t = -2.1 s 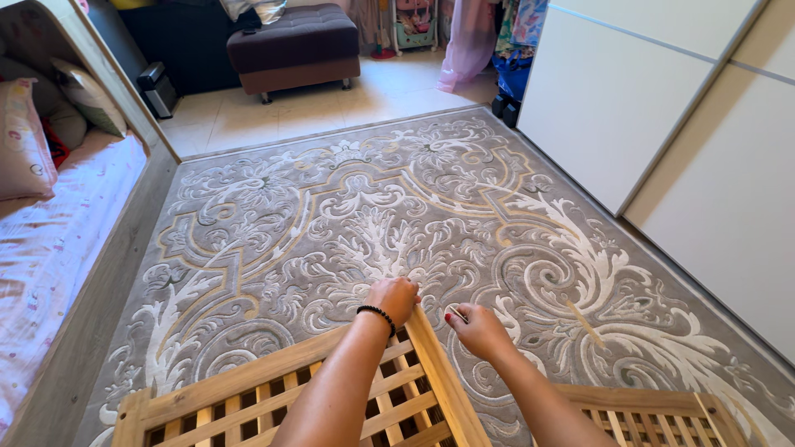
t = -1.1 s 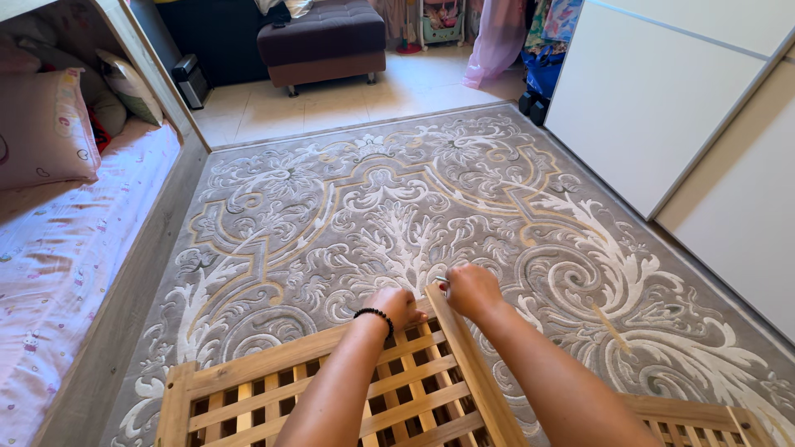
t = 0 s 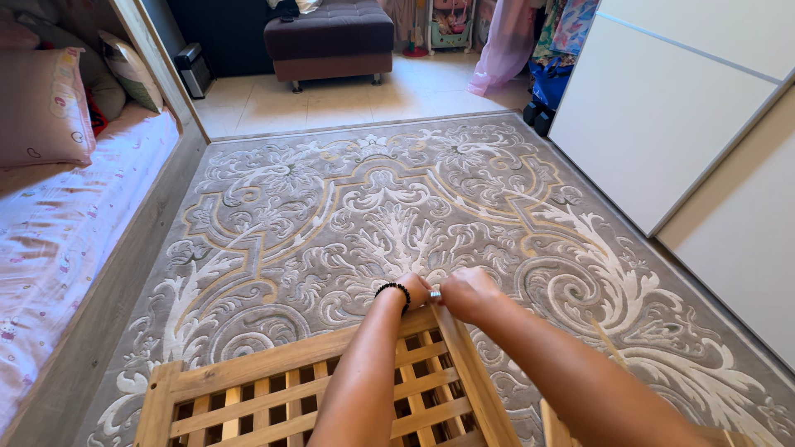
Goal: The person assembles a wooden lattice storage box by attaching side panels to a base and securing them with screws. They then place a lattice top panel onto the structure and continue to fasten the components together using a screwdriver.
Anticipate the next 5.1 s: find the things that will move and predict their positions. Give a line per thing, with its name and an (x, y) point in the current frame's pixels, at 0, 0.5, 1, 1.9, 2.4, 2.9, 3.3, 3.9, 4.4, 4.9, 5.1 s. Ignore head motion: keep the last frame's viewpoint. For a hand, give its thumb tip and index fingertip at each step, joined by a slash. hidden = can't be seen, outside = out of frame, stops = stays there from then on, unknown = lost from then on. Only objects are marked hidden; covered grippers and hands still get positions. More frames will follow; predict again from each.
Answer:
left hand: (439, 300)/(429, 303) (435, 293)/(443, 291) (433, 295)/(439, 292) (438, 290)/(436, 292) (432, 300)/(426, 297) (437, 298)/(433, 298) stops
right hand: (442, 301)/(452, 303) (451, 304)/(455, 306) (452, 301)/(459, 305) (447, 301)/(449, 303) (450, 300)/(457, 301) (453, 300)/(459, 303) (457, 297)/(457, 298) (460, 301)/(450, 299) stops

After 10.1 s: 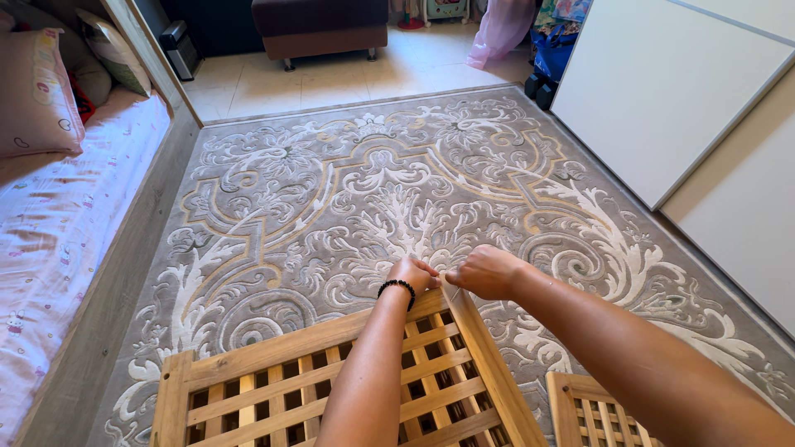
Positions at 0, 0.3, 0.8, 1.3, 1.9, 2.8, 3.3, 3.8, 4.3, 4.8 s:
right hand: (465, 278)/(465, 277) (463, 281)/(465, 285) (469, 282)/(474, 283) (465, 284)/(467, 284) (469, 283)/(470, 285) (473, 282)/(476, 284) (465, 283)/(470, 284) (465, 284)/(468, 283) (467, 285)/(467, 287) (435, 302)/(447, 303)

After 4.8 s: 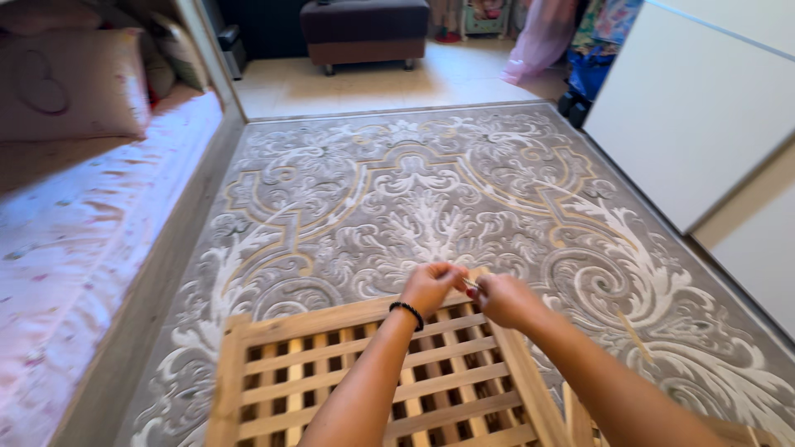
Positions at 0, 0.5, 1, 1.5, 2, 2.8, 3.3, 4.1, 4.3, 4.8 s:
metal screw: (471, 284) (331, 317) (272, 321) (256, 336) (263, 329) (260, 333) (258, 334) (260, 336) (257, 335) (255, 342)
left hand: (462, 272)/(465, 277) (318, 311)/(325, 319) (273, 344)/(266, 328) (273, 346)/(267, 328) (278, 347)/(263, 332) (275, 343)/(266, 329) (278, 342)/(266, 330) (279, 348)/(271, 331) (277, 342)/(271, 332) (279, 349)/(273, 331)
right hand: (469, 293)/(478, 296) (328, 323)/(335, 316) (274, 316)/(279, 310) (260, 326)/(265, 323) (261, 317)/(272, 313) (256, 319)/(268, 315) (261, 333)/(265, 320) (267, 343)/(266, 328) (262, 334)/(266, 322) (256, 337)/(266, 332)

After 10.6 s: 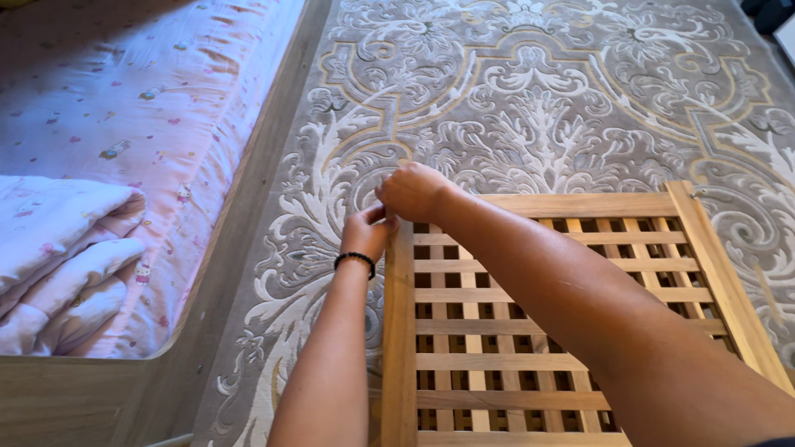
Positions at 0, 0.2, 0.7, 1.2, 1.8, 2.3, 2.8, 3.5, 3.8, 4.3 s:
metal screw: hidden hidden hidden hidden hidden (420, 245) outside outside outside outside
left hand: (395, 219)/(392, 207) (398, 221)/(393, 212) (399, 220)/(390, 205) (401, 221)/(392, 207) (398, 221)/(383, 209) (415, 263)/(409, 265) outside outside outside outside
right hand: (389, 205)/(393, 199) (393, 214)/(398, 204) (402, 203)/(399, 201) (399, 204)/(402, 201) (412, 169)/(416, 209) (426, 220)/(425, 226) outside outside outside outside

